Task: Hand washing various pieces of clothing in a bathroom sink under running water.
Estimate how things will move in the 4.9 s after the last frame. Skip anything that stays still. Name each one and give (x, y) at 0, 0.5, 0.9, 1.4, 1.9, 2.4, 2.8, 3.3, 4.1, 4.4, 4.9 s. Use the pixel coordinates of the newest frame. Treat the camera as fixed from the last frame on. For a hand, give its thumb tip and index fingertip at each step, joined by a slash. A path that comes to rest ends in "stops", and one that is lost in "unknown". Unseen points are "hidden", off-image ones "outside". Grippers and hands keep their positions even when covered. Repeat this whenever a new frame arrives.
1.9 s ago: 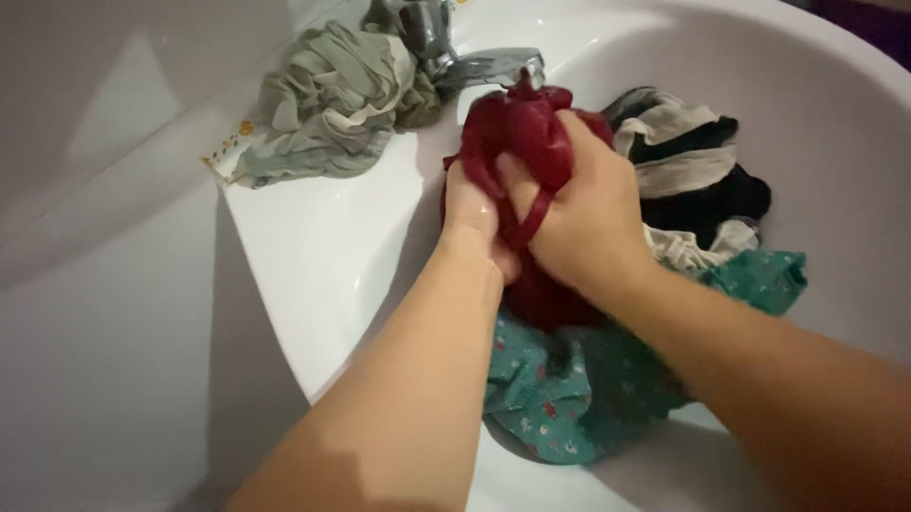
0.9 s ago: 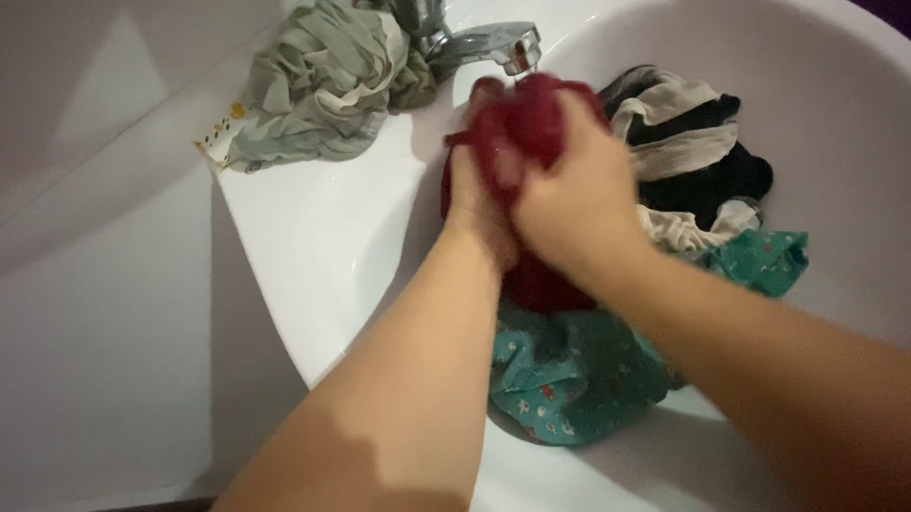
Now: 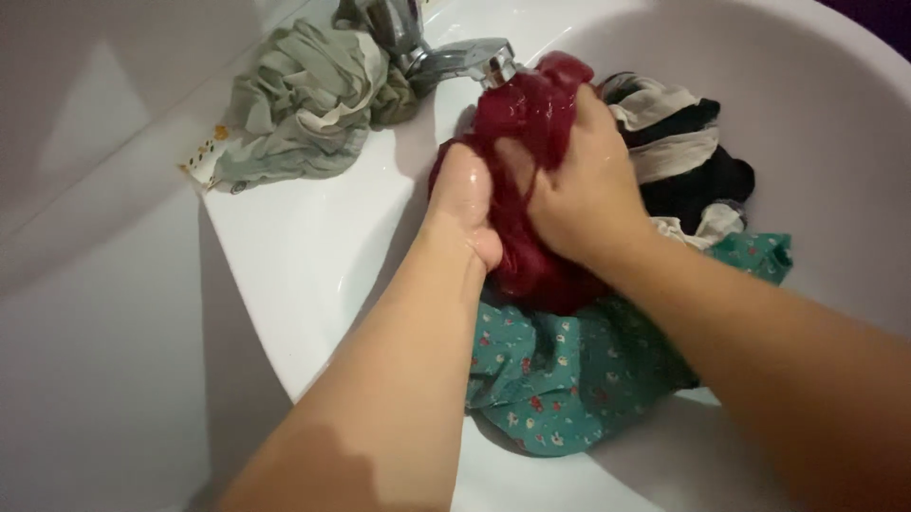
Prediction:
dark red garment: (524, 185) (591, 224) (585, 263) (571, 191) (539, 163) (619, 149) (549, 180) (503, 165) (519, 184) (507, 152) (514, 148)
left hand: (491, 122)/(535, 119) (535, 247)/(529, 248) (552, 220)/(535, 196) (532, 125)/(535, 78) (483, 110)/(515, 102) (582, 112)/(521, 115) (473, 86)/(547, 85) (476, 127)/(512, 115) (462, 106)/(521, 102) (449, 99)/(525, 97) (472, 117)/(520, 108)
right hand: (506, 144)/(529, 106) (622, 161)/(629, 135) (501, 185)/(495, 186) (568, 91)/(543, 122) (503, 144)/(535, 107) (663, 93)/(642, 90) (578, 104)/(549, 120) (461, 176)/(475, 124) (510, 139)/(531, 107) (477, 158)/(498, 117) (497, 156)/(519, 92)

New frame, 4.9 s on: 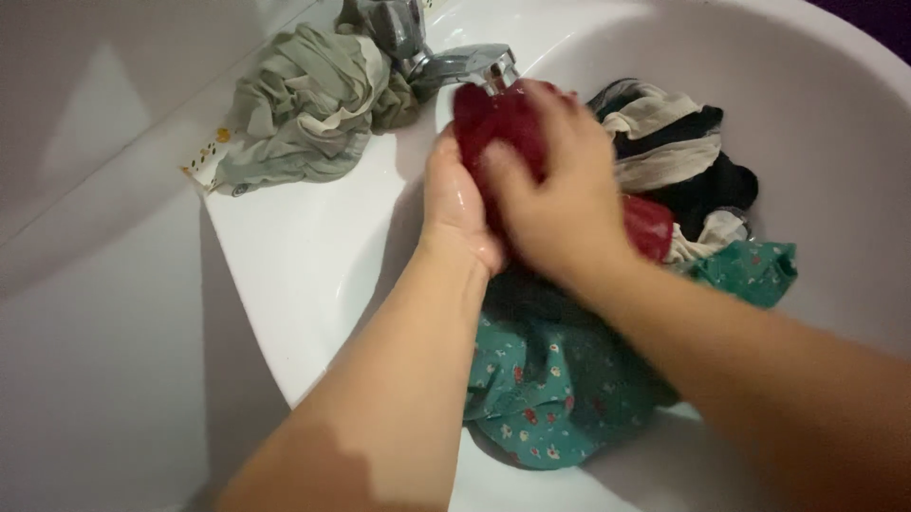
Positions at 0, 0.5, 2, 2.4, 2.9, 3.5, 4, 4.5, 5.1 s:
dark red garment: (512, 149) (537, 169) (488, 167) (500, 158) (534, 190) (499, 179) (523, 187) (553, 203) (563, 229)
left hand: (470, 119)/(518, 109) (475, 100)/(525, 86) (454, 120)/(501, 112) (446, 107)/(514, 107) (466, 110)/(517, 105) (462, 121)/(510, 123) (456, 129)/(502, 121) (500, 148)/(515, 147) (506, 203)/(478, 179)
right hand: (495, 158)/(517, 93) (571, 118)/(572, 91) (453, 193)/(482, 142) (475, 182)/(498, 100) (523, 135)/(528, 74) (491, 172)/(498, 107) (480, 198)/(470, 131) (516, 170)/(529, 151) (519, 205)/(528, 175)

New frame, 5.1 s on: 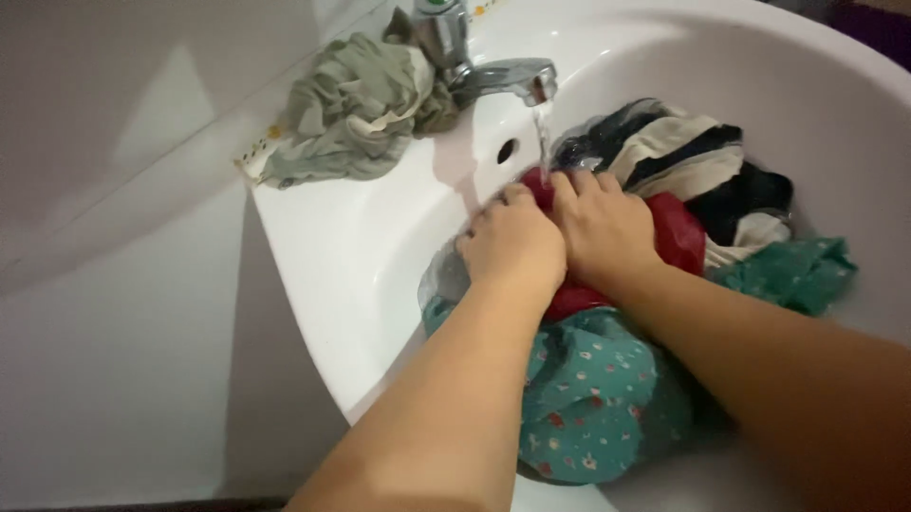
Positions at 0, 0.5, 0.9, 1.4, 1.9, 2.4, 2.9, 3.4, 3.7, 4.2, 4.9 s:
dark red garment: (591, 239) (596, 241) (601, 245) (585, 224) (588, 214) (609, 211) (598, 224) (593, 246) (586, 185) (508, 160) (620, 188)
left hand: (536, 213)/(508, 190) (537, 261)/(501, 216) (524, 229)/(508, 208) (516, 245)/(516, 223) (522, 262)/(521, 281) (526, 251)/(516, 256) (562, 266)/(563, 172) (545, 236)/(517, 233) (541, 125)/(567, 119) (399, 66)/(444, 42) (532, 145)/(580, 150)
right hand: (548, 216)/(556, 187) (547, 238)/(548, 197) (544, 214)/(553, 183) (553, 257)/(523, 288) (556, 242)/(519, 289) (540, 235)/(548, 253) (567, 233)/(561, 185) (576, 232)/(558, 196) (643, 83)/(597, 97) (576, 128)/(501, 193) (663, 106)/(651, 82)

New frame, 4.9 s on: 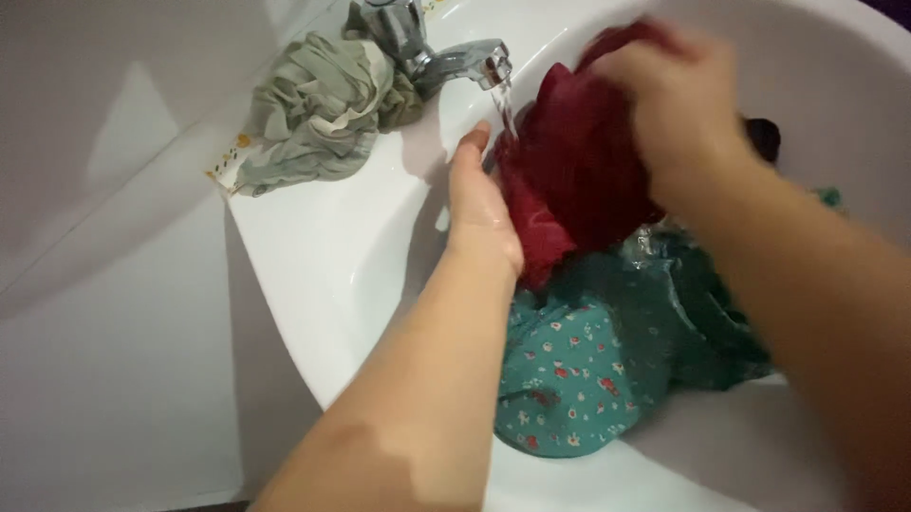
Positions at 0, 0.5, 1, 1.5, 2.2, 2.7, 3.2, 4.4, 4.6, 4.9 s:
dark red garment: (576, 164) (531, 181) (539, 186) (554, 169) (531, 193) (535, 194) (536, 213) (531, 226) (526, 244) (531, 182)
left hand: (487, 126)/(538, 127) (490, 183)/(512, 174) (497, 174)/(496, 186) (501, 112)/(537, 110) (523, 202)/(494, 183) (502, 203)/(496, 199) (511, 168)/(489, 174) (520, 227)/(477, 210) (505, 205)/(495, 218) (485, 129)/(523, 131)
right hand: (603, 74)/(596, 50) (505, 214)/(515, 153) (534, 180)/(554, 164) (576, 55)/(549, 79) (533, 207)/(534, 155) (534, 210)/(528, 151) (542, 166)/(546, 142) (522, 215)/(514, 153) (523, 187)/(518, 152) (553, 87)/(549, 110)

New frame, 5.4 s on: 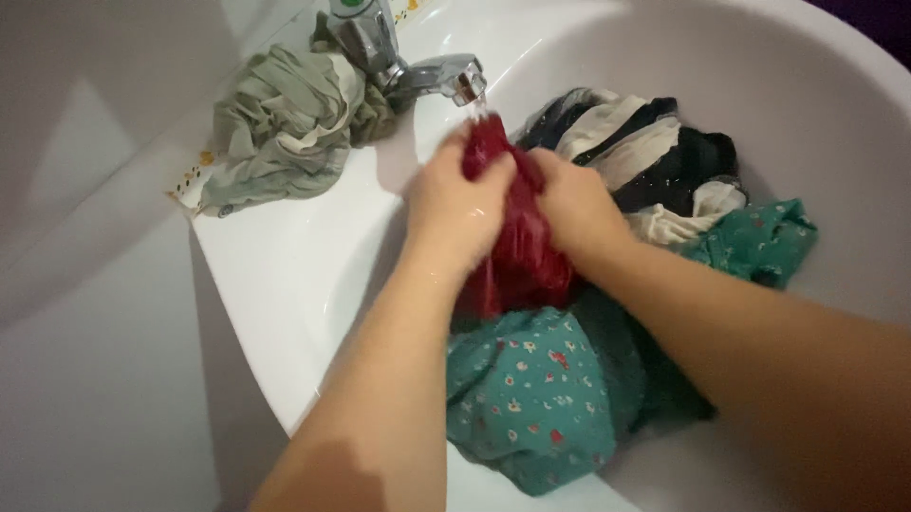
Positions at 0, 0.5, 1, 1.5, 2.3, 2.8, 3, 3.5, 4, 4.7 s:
dark red garment: (518, 228) (524, 254) (540, 240) (555, 170) (528, 203) (529, 229) (518, 231) (533, 213) (526, 229) (560, 169)
left hand: (504, 161)/(486, 129) (503, 252)/(485, 229) (515, 228)/(493, 201) (485, 130)/(524, 120) (462, 131)/(502, 121) (483, 155)/(514, 148) (469, 158)/(502, 148) (461, 141)/(502, 129) (457, 124)/(503, 123) (498, 150)/(481, 136)
right hand: (531, 177)/(523, 164) (527, 212)/(519, 174) (544, 150)/(538, 124) (614, 47)/(575, 62) (538, 123)/(548, 122) (504, 147)/(500, 102) (486, 155)/(498, 116) (522, 129)/(533, 84) (489, 155)/(504, 94) (613, 36)/(598, 24)

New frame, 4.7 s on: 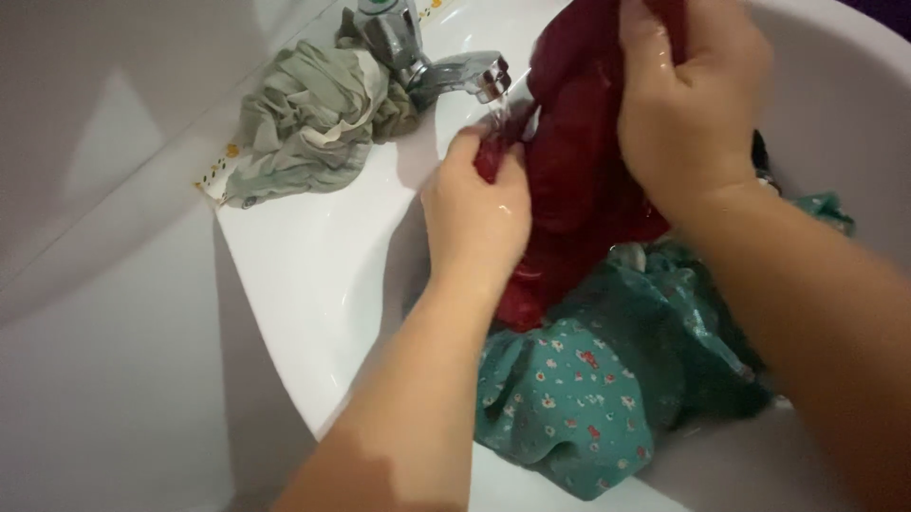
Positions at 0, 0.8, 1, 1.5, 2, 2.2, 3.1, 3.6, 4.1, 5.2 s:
dark red garment: (581, 164) (566, 175) (567, 174) (577, 176) (534, 169) (535, 198) (545, 216) (552, 156) (553, 169) (521, 169)
left hand: (517, 143)/(499, 128) (590, 247)/(555, 162) (595, 258)/(554, 174) (555, 222)/(538, 205) (489, 90)/(536, 94) (493, 113)/(514, 127) (516, 214)/(488, 189) (494, 131)/(547, 122) (478, 98)/(537, 91) (465, 105)/(525, 97)
right hand: (644, 24)/(627, 12) (563, 160)/(582, 84) (560, 167)/(578, 83) (552, 172)/(567, 83) (547, 92)/(522, 69) (531, 162)/(511, 144) (551, 201)/(550, 179) (583, 77)/(549, 86) (570, 99)/(593, 69) (474, 169)/(497, 101)

